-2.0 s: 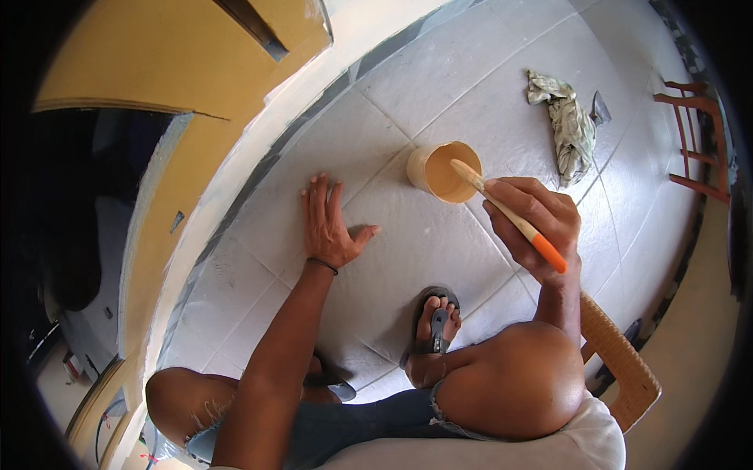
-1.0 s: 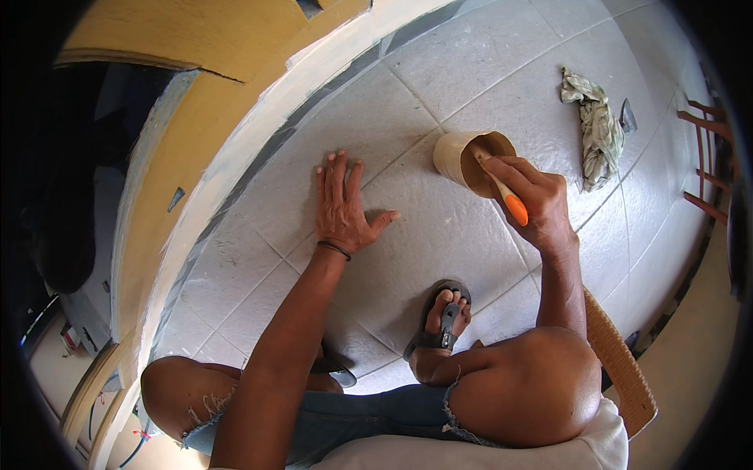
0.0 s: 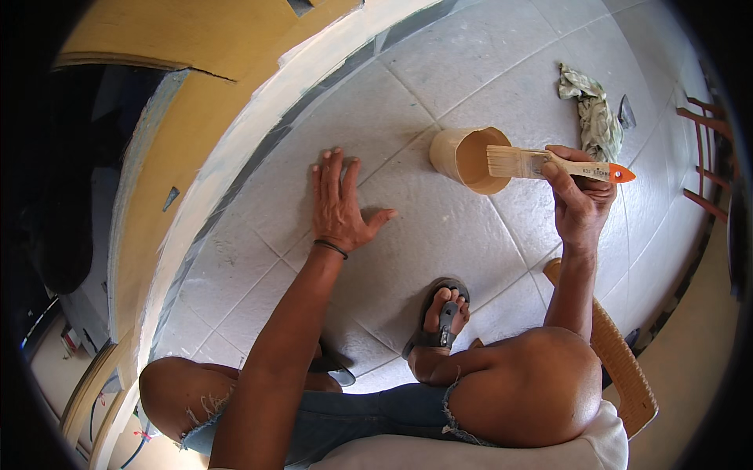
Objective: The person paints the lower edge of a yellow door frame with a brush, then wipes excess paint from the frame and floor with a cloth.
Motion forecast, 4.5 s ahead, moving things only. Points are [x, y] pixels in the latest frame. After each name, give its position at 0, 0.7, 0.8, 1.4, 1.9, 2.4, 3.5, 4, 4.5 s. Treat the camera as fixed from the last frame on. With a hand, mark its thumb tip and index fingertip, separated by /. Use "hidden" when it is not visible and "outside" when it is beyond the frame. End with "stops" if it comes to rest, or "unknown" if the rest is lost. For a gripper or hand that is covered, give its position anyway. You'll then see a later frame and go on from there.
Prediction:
wooden paintbrush with orange tip: [558, 167] [486, 173] [486, 172] [557, 165] [485, 172] [559, 167] [535, 178] [582, 142] hidden
right hand: [548, 165]/[549, 149] [493, 181]/[479, 155] [489, 182]/[480, 155] [544, 165]/[545, 149] [489, 177]/[479, 155] [552, 163]/[554, 148] [528, 178]/[531, 167] [594, 140]/[580, 124] unknown

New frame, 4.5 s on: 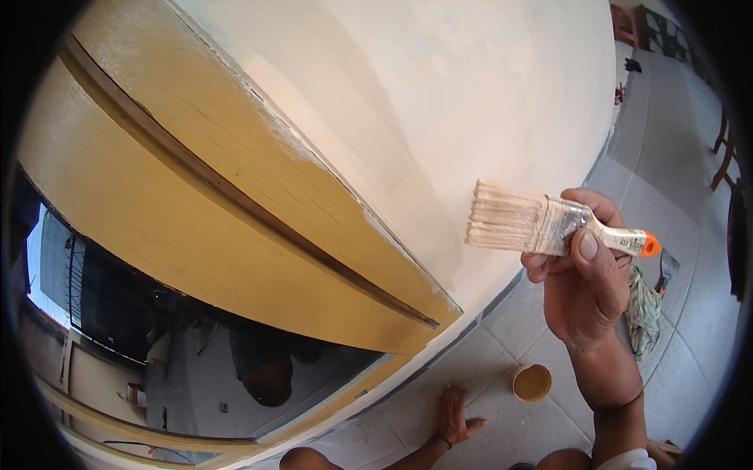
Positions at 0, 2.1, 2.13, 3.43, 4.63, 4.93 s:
wooden paintbrush with orange tip: [571, 228] [485, 272] [485, 271] [477, 285] [482, 297] [482, 301]
right hand: [583, 233]/[562, 187] [478, 302]/[487, 250] [477, 302]/[487, 250] [465, 303]/[474, 267] [479, 299]/[474, 275] [480, 299]/[475, 279]

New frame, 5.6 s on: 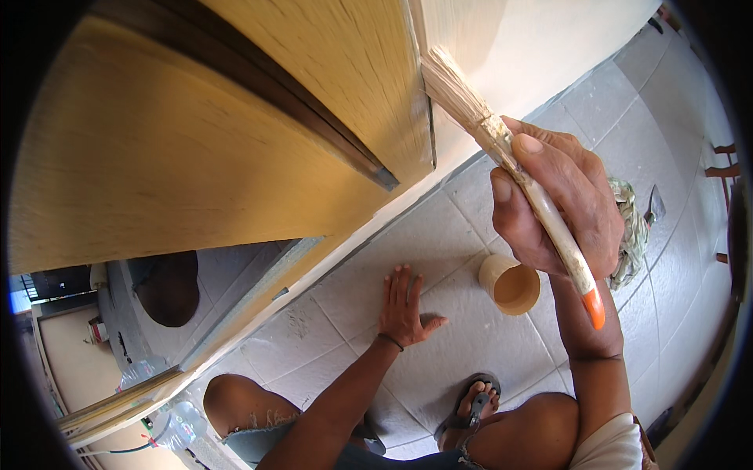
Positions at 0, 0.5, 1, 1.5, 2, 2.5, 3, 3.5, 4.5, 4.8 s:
wooden paintbrush with orange tip: [518, 168] [508, 177] [496, 189] [490, 196] [489, 198] [485, 203] [485, 206] [483, 208] [478, 212] [476, 211]
right hand: [496, 163]/[516, 127] [489, 169]/[501, 142] [474, 186]/[489, 158] [469, 188]/[490, 164] [471, 189]/[484, 169] [466, 190]/[481, 175] [466, 193]/[476, 179] [463, 193]/[472, 183] [461, 197]/[467, 188] [459, 199]/[465, 190]

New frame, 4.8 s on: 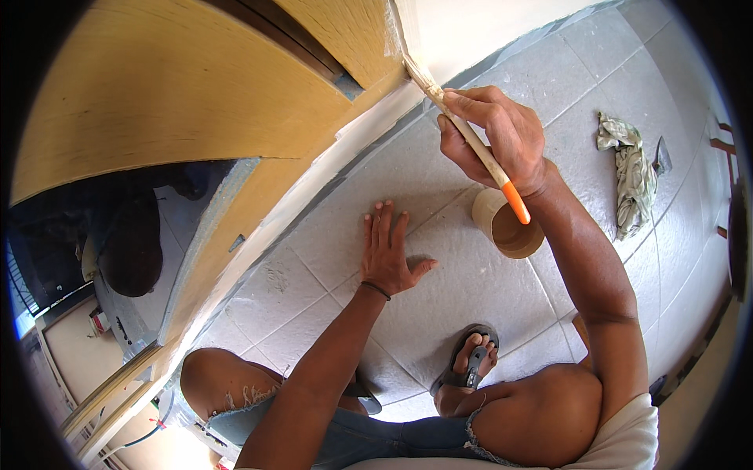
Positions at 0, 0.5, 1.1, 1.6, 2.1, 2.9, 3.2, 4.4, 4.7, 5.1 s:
wooden paintbrush with orange tip: [465, 128] [464, 131] [465, 131] [465, 132] [464, 135] [480, 138] [492, 120] [521, 72] [600, 34] [495, 84]
right hand: [444, 115]/[449, 100] [443, 115]/[448, 104] [444, 117]/[449, 106] [448, 121]/[449, 109] [449, 129]/[452, 116] [466, 137]/[463, 119] [477, 126]/[477, 104] [487, 86]/[477, 49] [537, 45]/outside [474, 101]/[466, 68]

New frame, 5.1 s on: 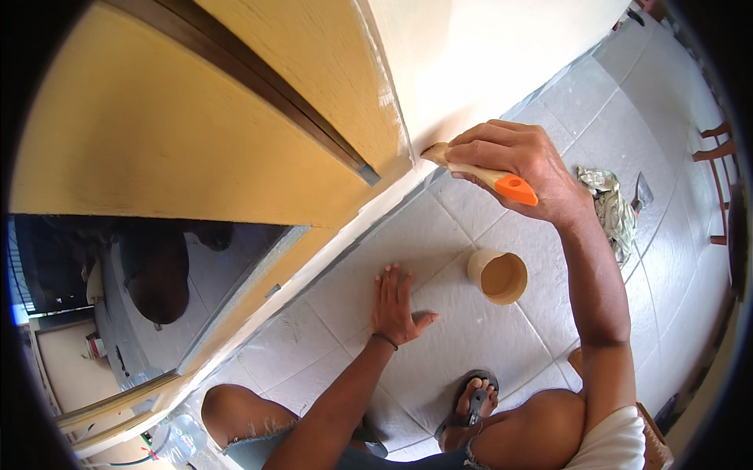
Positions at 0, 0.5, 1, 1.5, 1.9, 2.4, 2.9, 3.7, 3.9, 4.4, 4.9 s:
wooden paintbrush with orange tip: [474, 168] [529, 117] [498, 169] [582, 82] [573, 151] outside hidden hidden hidden hidden hidden
right hand: [459, 182]/[453, 158] [480, 128]/[480, 91] [476, 179]/[473, 145] [502, 75]/[508, 24] [516, 151]/[525, 109] outside unknown

